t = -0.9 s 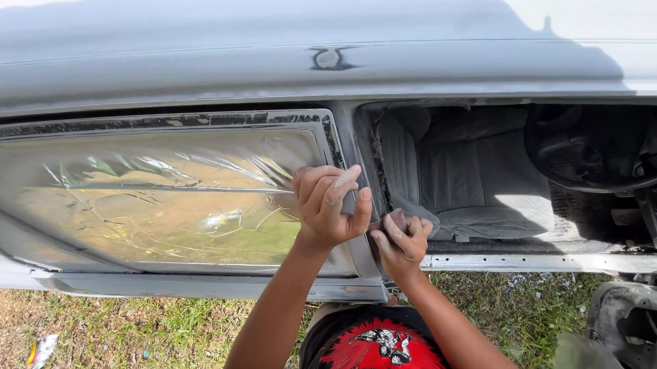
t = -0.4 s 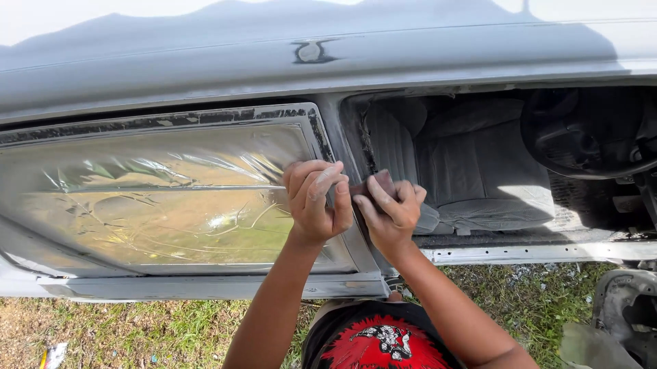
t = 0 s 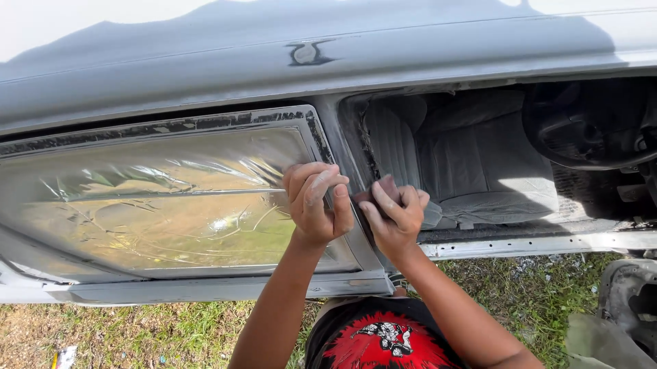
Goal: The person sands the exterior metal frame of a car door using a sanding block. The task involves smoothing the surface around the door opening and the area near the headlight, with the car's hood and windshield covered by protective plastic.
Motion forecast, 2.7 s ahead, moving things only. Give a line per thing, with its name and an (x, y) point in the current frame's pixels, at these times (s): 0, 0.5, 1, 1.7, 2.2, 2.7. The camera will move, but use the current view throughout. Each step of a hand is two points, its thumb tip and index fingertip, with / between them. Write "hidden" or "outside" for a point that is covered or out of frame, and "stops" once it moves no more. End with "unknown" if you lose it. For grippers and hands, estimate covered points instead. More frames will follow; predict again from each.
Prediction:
reddish-brown sanding block: (378, 192) (368, 169) (365, 150) (384, 212) (395, 229) (388, 210)
left hand: (341, 188)/(341, 170) (336, 190)/(335, 171) (338, 193)/(336, 173) (347, 192)/(343, 175) (350, 196)/(345, 178) (352, 195)/(346, 183)
right hand: (363, 200)/(373, 185) (351, 178)/(362, 164) (345, 162)/(356, 146) (366, 221)/(371, 211) (377, 237)/(383, 228) (375, 221)/(383, 206)

